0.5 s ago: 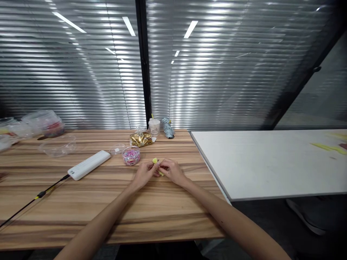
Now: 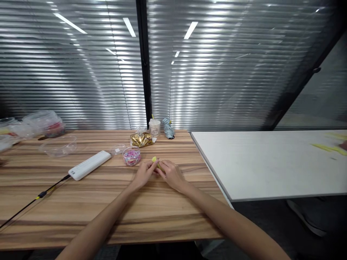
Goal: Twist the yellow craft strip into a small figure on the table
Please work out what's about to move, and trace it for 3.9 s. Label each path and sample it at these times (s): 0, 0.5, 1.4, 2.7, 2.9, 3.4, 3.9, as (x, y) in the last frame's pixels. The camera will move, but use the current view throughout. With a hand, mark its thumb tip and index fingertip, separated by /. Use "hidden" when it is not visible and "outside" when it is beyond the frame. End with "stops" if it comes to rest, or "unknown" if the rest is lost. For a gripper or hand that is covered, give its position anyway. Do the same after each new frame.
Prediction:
left hand: (159, 162)/(159, 170) (158, 163)/(162, 166) (158, 161)/(156, 164) (135, 152)/(134, 152) (137, 154)/(136, 154) (134, 151)/(137, 153) (138, 151)/(137, 150)

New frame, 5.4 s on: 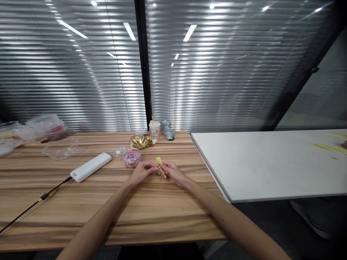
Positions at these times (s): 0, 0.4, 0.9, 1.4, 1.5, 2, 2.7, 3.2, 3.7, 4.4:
left hand: (158, 168)/(158, 171) (158, 168)/(158, 171) (160, 168)/(160, 170) (158, 172)/(160, 178) (159, 171)/(162, 175) (159, 171)/(161, 166) (159, 172)/(159, 169) (159, 170)/(159, 169) (160, 168)/(162, 164) (160, 171)/(163, 168)
right hand: (161, 163)/(160, 169) (161, 166)/(159, 171) (166, 171)/(167, 173) (166, 172)/(166, 174) (166, 170)/(166, 172) (164, 166)/(163, 170) (163, 172)/(157, 172) (163, 170)/(158, 170) (163, 168)/(158, 164) (163, 169)/(158, 165)

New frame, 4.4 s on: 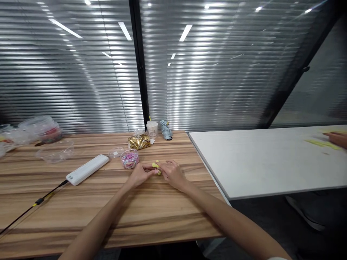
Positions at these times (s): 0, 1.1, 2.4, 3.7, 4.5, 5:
left hand: (159, 171)/(162, 168) (154, 163)/(155, 167) (152, 163)/(155, 165) (150, 161)/(150, 161) (150, 159)/(148, 154) (157, 167)/(158, 163)
right hand: (161, 169)/(156, 165) (167, 158)/(164, 161) (164, 166)/(158, 165) (162, 166)/(157, 165) (164, 163)/(163, 163) (165, 162)/(163, 163)

